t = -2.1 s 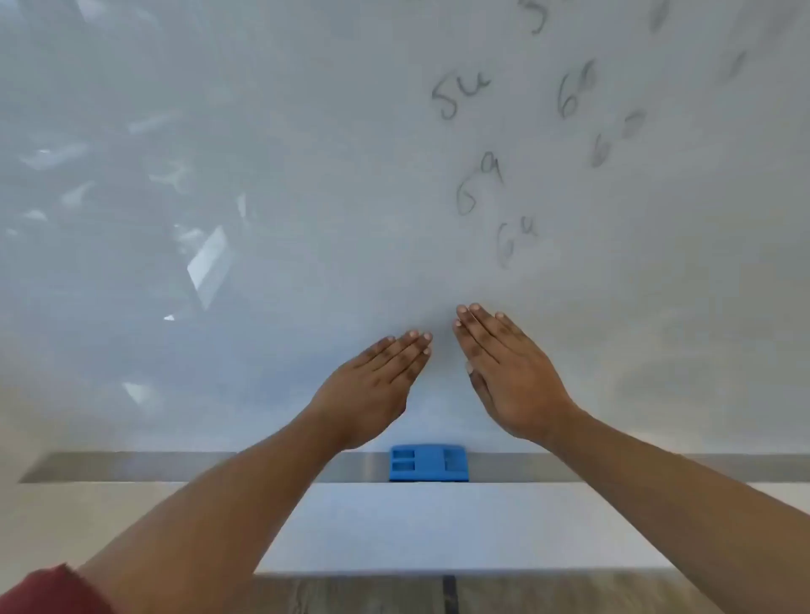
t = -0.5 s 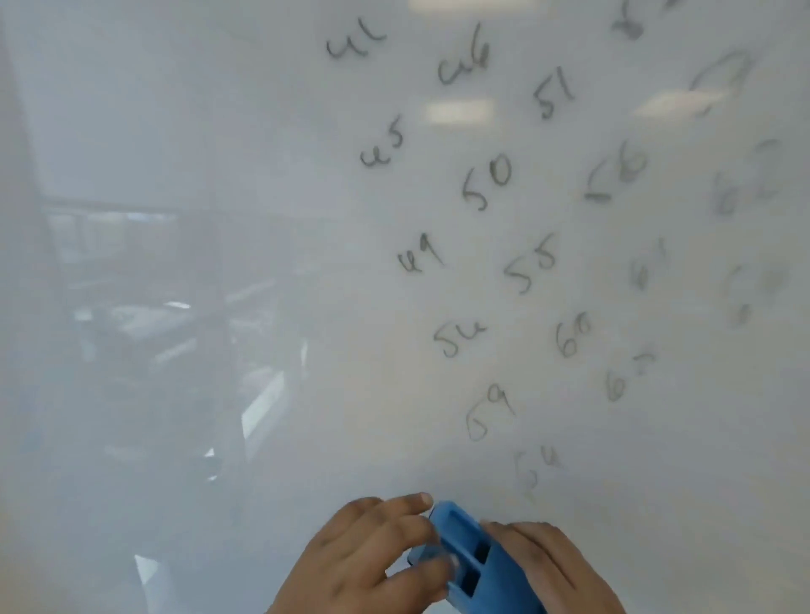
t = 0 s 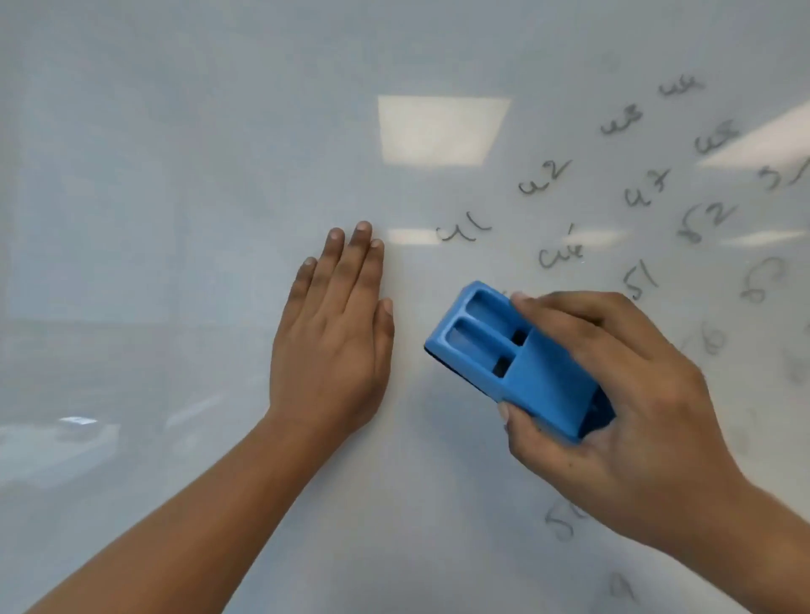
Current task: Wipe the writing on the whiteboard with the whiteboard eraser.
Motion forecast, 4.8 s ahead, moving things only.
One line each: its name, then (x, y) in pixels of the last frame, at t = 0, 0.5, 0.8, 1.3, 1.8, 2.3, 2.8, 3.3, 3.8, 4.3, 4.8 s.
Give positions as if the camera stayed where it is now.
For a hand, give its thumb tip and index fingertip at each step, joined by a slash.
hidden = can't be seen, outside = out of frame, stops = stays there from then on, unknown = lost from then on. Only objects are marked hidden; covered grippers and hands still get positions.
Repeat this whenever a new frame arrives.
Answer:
blue whiteboard eraser: (525, 365) (488, 240) (525, 206) (496, 267) (621, 190) (638, 152) (683, 144) (755, 89) (714, 87) (549, 350) (507, 342)
left hand: (376, 296)/(365, 234) (379, 301)/(367, 244) (378, 298)/(368, 242) (393, 271)/(379, 210) (418, 271)/(399, 216) (417, 269)/(399, 215) (419, 269)/(398, 216) (419, 269)/(398, 218) (421, 268)/(397, 217) (418, 268)/(395, 212) (415, 266)/(395, 209)
right hand: (509, 403)/(516, 307) (482, 269)/(491, 207) (511, 236)/(520, 177) (489, 308)/(483, 254) (589, 210)/(604, 166) (601, 169)/(612, 123) (656, 166)/(661, 121) (726, 98)/(750, 54) (689, 109)/(702, 60) (544, 379)/(544, 339) (499, 367)/(501, 319)

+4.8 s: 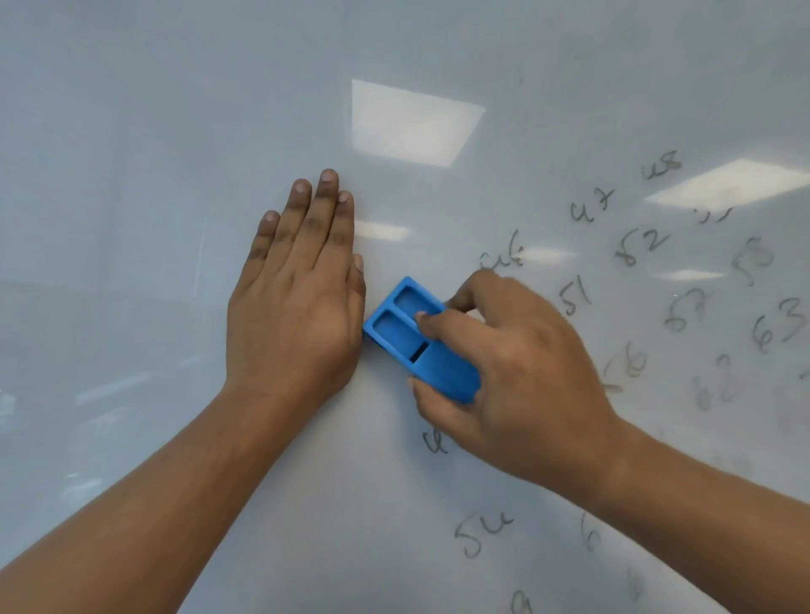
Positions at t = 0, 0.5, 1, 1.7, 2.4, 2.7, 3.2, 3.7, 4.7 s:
blue whiteboard eraser: (430, 348) (560, 278) (650, 229) (729, 190) (468, 491) (484, 480) (526, 464) (509, 462) (600, 345)
right hand: (422, 375)/(431, 323) (538, 300)/(543, 253) (622, 231)/(647, 194) (712, 171)/(747, 138) (473, 511)/(463, 451) (476, 511)/(485, 449) (511, 503)/(523, 445) (504, 495)/(507, 430) (571, 357)/(589, 318)

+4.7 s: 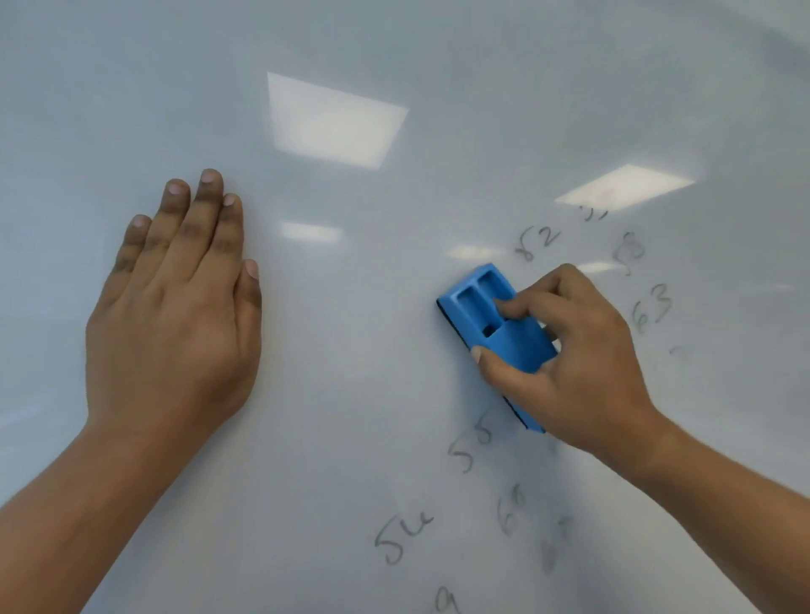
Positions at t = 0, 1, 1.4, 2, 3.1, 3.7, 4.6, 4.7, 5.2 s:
blue whiteboard eraser: (502, 335) (578, 254) (643, 213) (524, 346) (524, 450) (552, 426) (608, 339) (597, 350) (661, 288)
left hand: (238, 262)/(216, 194) (331, 352)/(310, 283) (331, 349)/(309, 283) (332, 342)/(308, 273) (327, 347)/(308, 277) (328, 350)/(307, 280) (332, 353)/(310, 284) stops
right hand: (477, 349)/(493, 310) (557, 254)/(571, 225) (620, 207)/(648, 186) (500, 360)/(515, 321) (503, 482)/(519, 437) (540, 456)/(544, 409) (593, 345)/(604, 308) (587, 371)/(589, 331) (650, 279)/(669, 251)

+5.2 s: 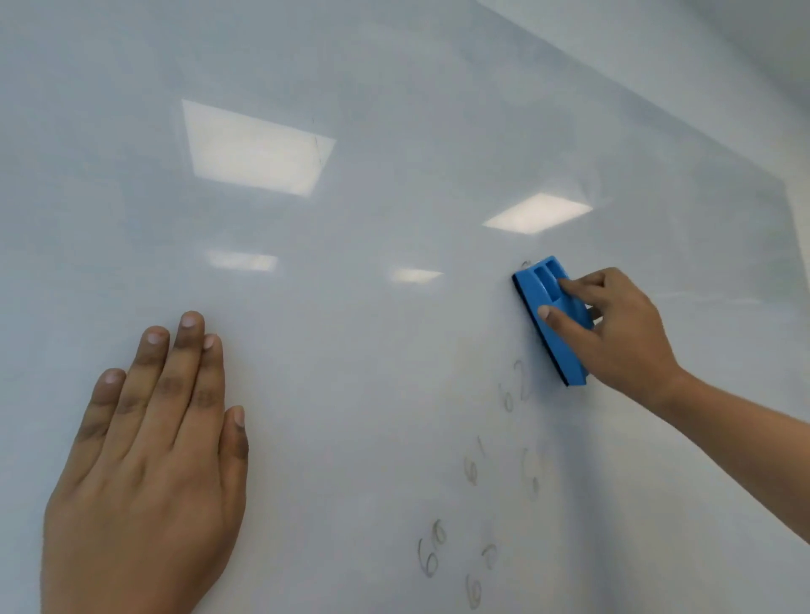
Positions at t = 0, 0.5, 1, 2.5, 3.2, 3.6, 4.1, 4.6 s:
blue whiteboard eraser: (554, 313) (539, 326) outside outside outside (504, 534) hidden hidden
left hand: (222, 408)/(201, 334) (223, 405)/(201, 329) (222, 398)/(194, 326) (220, 408)/(185, 331) (280, 550)/(276, 474) (277, 607)/(270, 525) unknown
right hand: (543, 305)/(559, 279) (528, 326)/(535, 294) outside outside outside/(466, 586) (491, 567)/(495, 514) unknown

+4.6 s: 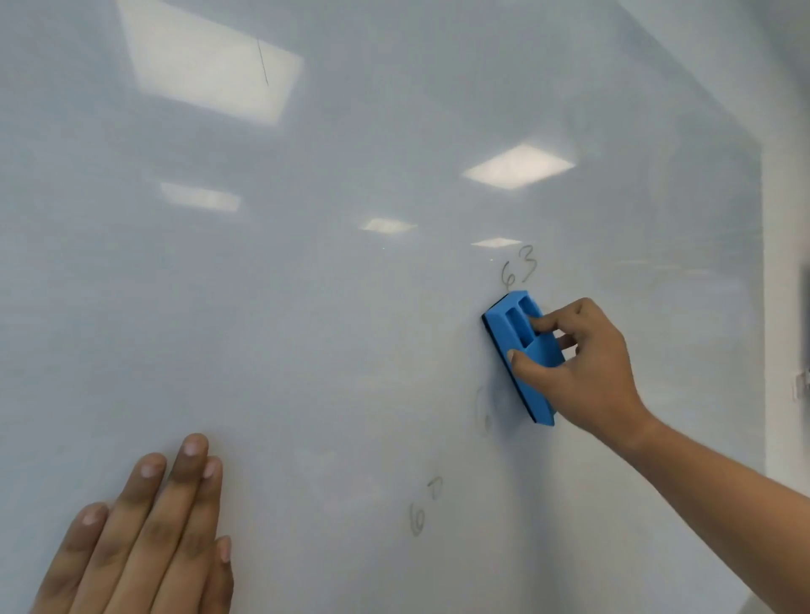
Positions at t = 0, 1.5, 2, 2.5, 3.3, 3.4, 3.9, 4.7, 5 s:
blue whiteboard eraser: hidden (567, 322) (561, 272) (503, 431) outside (436, 570) outside (544, 274) (311, 461)

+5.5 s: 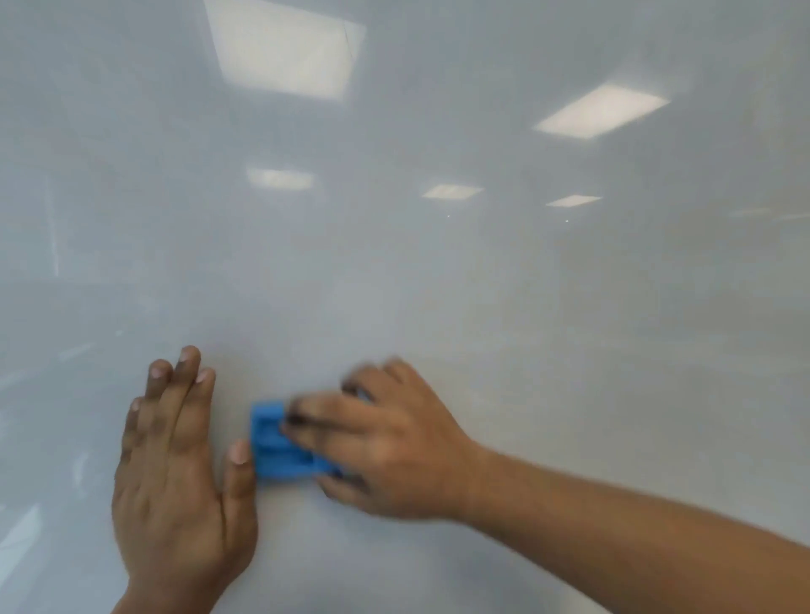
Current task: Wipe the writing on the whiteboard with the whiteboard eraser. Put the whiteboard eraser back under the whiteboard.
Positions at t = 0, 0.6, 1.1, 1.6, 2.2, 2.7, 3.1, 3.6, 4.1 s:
blue whiteboard eraser: (304, 439) (644, 303) (345, 602) (517, 166) outside outside outside outside outside
left hand: (238, 427)/(197, 365) (251, 421)/(249, 361) (246, 431)/(247, 371) (248, 431)/(251, 366) (237, 544)/(237, 480) outside outside outside outside
right hand: (314, 455)/(289, 419) (636, 286)/(659, 285) (350, 607)/(338, 602) (489, 155)/(521, 129) outside outside outside outside outside

